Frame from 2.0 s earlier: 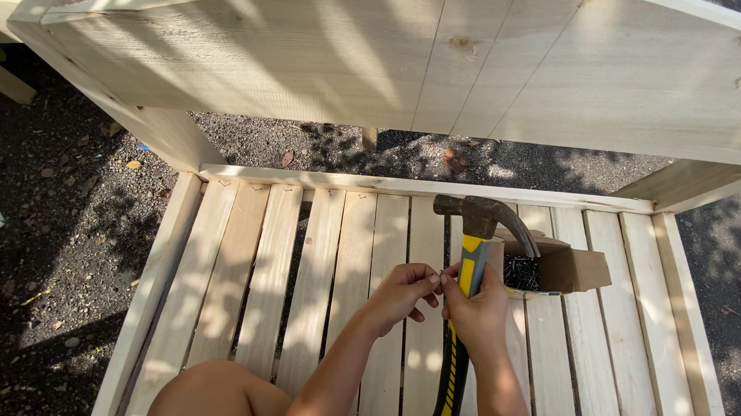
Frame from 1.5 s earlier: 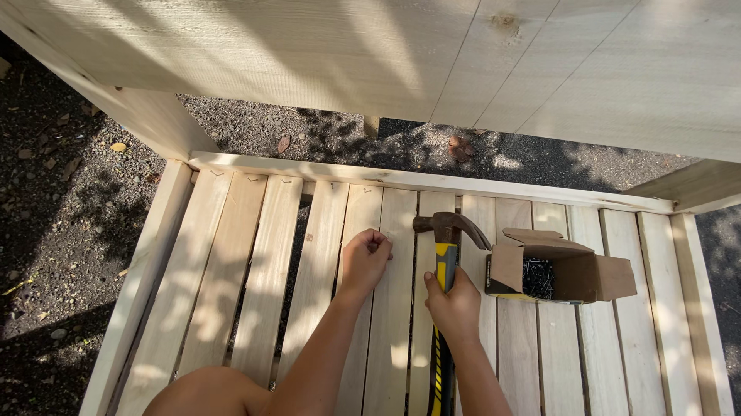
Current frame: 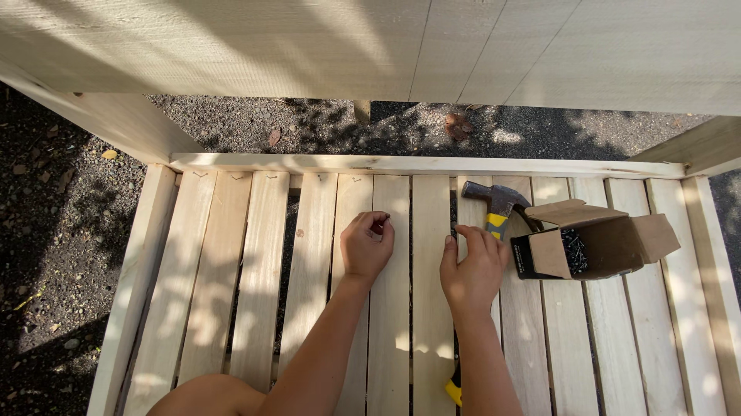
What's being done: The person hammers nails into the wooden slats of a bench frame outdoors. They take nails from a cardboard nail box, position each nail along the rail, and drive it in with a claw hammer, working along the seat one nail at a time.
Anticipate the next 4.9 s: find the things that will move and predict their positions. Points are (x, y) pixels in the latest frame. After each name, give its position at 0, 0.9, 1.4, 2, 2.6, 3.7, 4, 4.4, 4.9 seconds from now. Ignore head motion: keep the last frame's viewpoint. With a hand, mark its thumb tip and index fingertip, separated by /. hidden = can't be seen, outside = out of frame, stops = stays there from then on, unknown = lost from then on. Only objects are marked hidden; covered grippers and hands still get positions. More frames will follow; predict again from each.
claw hammer with yellow, grey and black handle: (492, 237) (476, 282) (454, 260) (439, 241) (433, 238) (432, 233) (435, 229) (428, 225) (435, 226)
small steel nail: (386, 218) (387, 182) (390, 183) (393, 183) stops
left hand: (388, 219)/(387, 216) (385, 182)/(382, 182) (387, 186)/(388, 185) (391, 185)/(391, 184) (392, 187)/(392, 185) (395, 222)/(399, 203) stops
right hand: (450, 240)/(457, 229) (457, 270)/(466, 266) (439, 243)/(445, 248) (424, 229)/(434, 237) (417, 227)/(426, 229) (415, 223)/(427, 228) stops

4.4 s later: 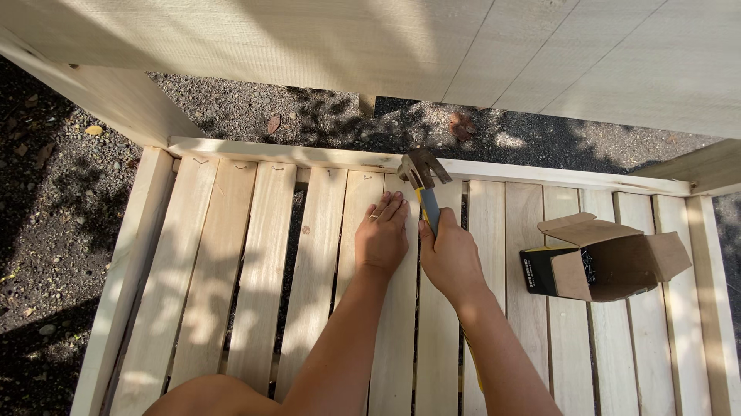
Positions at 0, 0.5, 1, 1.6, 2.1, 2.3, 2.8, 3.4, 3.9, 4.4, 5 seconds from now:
claw hammer with yellow, grey and black handle: (435, 228) (442, 229) (491, 266) (661, 320) (653, 315) (676, 309) (715, 294) outside (613, 267) (485, 295) (485, 288)
small steel nail: hidden hidden hidden hidden hidden hidden hidden (717, 195) (553, 179) (408, 202) (433, 187)
left hand: (399, 220)/(405, 203) (400, 218)/(406, 202) (405, 218)/(405, 206) (557, 253)/(566, 249) (533, 247)/(533, 248) (550, 246)/(551, 250) (577, 224)/(588, 222) (725, 183)/(698, 149) (539, 163)/(537, 167) (402, 199)/(399, 201) (426, 187)/(424, 188)
right hand: (424, 221)/(437, 229) (427, 223)/(437, 231) (478, 244)/(477, 260) (634, 304)/(647, 291) (632, 303)/(638, 291) (653, 299)/(657, 288) (700, 275)/(704, 265) (727, 228)/outside (607, 221)/(624, 219) (469, 284)/(471, 287) (471, 280)/(475, 281)

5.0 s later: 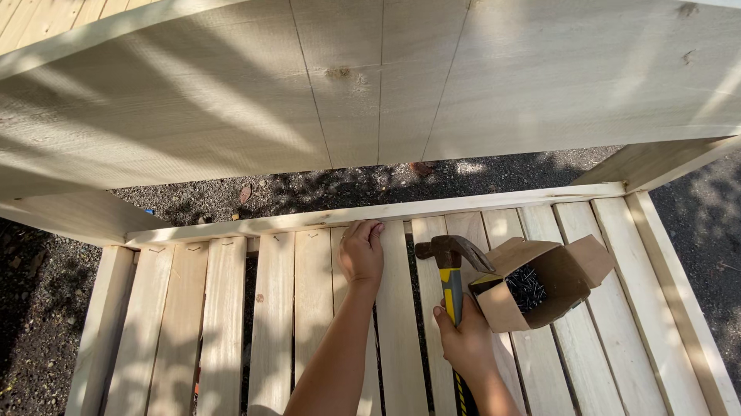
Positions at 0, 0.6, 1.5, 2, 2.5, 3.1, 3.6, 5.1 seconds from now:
claw hammer with yellow, grey and black handle: (454, 314) (451, 314) (423, 283) (424, 280) (432, 277) (418, 272) (444, 286) (423, 332)
open cardboard nail box: (537, 284) (537, 284) (537, 284) (537, 284) (537, 284) (537, 284) (537, 284) (328, 282)
left hand: (379, 225)/(378, 226) (382, 228)/(380, 229) (386, 231)/(385, 235) (387, 228)/(385, 230) (394, 261)/(393, 250) (397, 261)/(396, 250) (394, 251)/(394, 245) (345, 265)/(349, 264)
right hand: (438, 308)/(444, 309) (436, 309)/(445, 307) (407, 273)/(420, 280) (411, 270)/(423, 279) (417, 270)/(427, 277) (404, 266)/(416, 271) (430, 270)/(439, 285) (399, 301)/(407, 317)

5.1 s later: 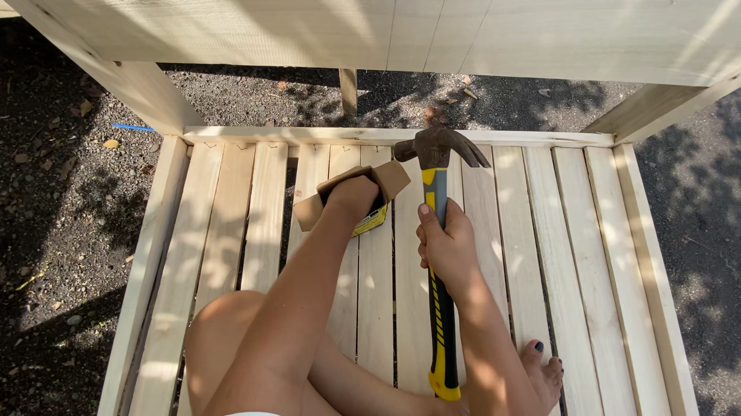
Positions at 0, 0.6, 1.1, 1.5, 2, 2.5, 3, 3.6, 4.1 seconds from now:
claw hammer with yellow, grey and black handle: (437, 231) (429, 203) (472, 181) (478, 214) (476, 239) (477, 248) (479, 245) (478, 218) (477, 209)
small steel nail: hidden hidden (457, 161) (459, 201) (429, 162) (434, 166) (438, 169) stops
left hand: (364, 193)/(367, 194) (393, 157)/(387, 166) (452, 156)/(449, 164) (458, 199)/(457, 205) (430, 160)/(427, 159) (435, 163)/(430, 163) (438, 167)/(435, 168) (441, 166)/(437, 168) (443, 171)/(436, 168)
right hand: (421, 205)/(424, 220) (409, 186)/(419, 197) (452, 171)/(458, 163) (459, 204)/(466, 199) (463, 221)/(465, 228) (466, 230)/(467, 236) (468, 227)/(468, 234) (466, 206)/(474, 215) (465, 198)/(474, 204)

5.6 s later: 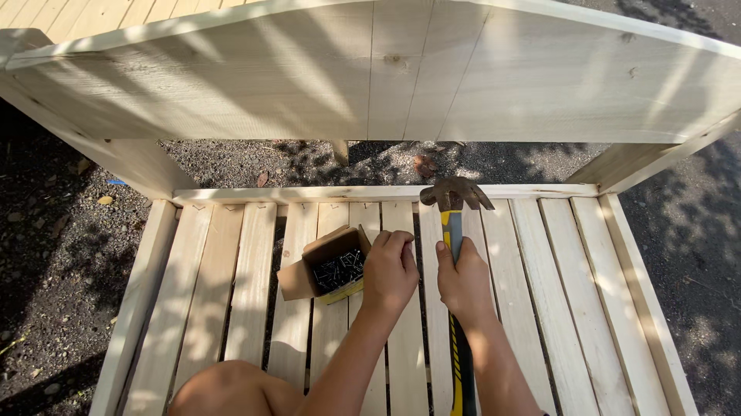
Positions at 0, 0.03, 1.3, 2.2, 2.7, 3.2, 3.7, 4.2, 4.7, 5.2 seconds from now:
claw hammer with yellow, grey and black handle: (453, 260) (448, 259) (432, 224) (579, 289) (600, 324) (533, 305) (505, 306) (497, 306) stops
small steel nail: hidden hidden hidden (563, 250) (509, 238) (453, 252) (443, 218) (461, 227) (445, 217) (451, 219)
left hand: (406, 246)/(409, 242) (399, 244)/(402, 240) (394, 231)/(396, 213) (554, 246)/(555, 246) (510, 239)/(515, 236) (455, 253)/(455, 255) (446, 217)/(443, 219) (460, 235)/(458, 229) (444, 217)/(440, 219) (450, 220)/(446, 217)
right hand: (440, 244)/(448, 263) (435, 243)/(442, 262) (412, 222)/(423, 223) (570, 248)/(575, 252) (587, 283)/(592, 291) (519, 280)/(524, 287) (491, 294)/(493, 299) (484, 292)/(482, 297) stops

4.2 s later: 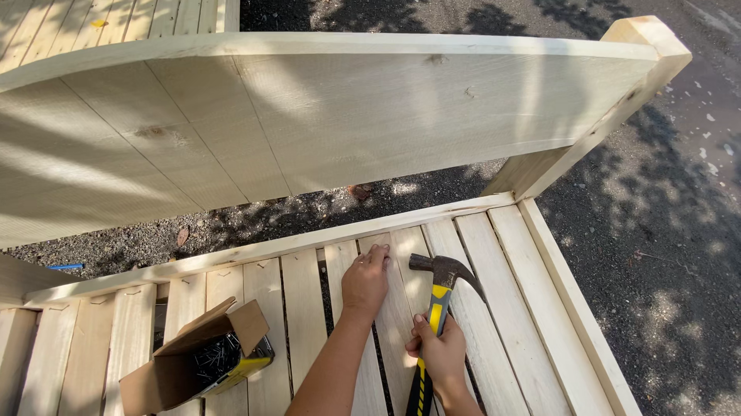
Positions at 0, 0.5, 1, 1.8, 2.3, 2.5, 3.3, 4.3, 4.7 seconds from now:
claw hammer with yellow, grey and black handle: (434, 328) (434, 333) (436, 334) (418, 296) (409, 285) (429, 298) (415, 279) (411, 266) (322, 261)
small steel nail: (387, 248) (368, 242) (375, 242) (379, 243) (380, 243) (384, 246) hidden hidden hidden
left hand: (386, 257)/(384, 251) (367, 242)/(364, 244) (374, 243)/(370, 241) (380, 245)/(377, 246) (380, 245)/(378, 244) (384, 246)/(379, 243) (384, 292)/(385, 269) (375, 273)/(379, 262) (252, 271)/(252, 278)
right hand: (419, 317)/(419, 321) (417, 320)/(419, 324) (419, 320)/(422, 325) (406, 289)/(417, 295) (398, 281)/(411, 292) (416, 283)/(428, 297) (399, 275)/(410, 283) (397, 258)/(407, 272) (307, 254)/(317, 268)

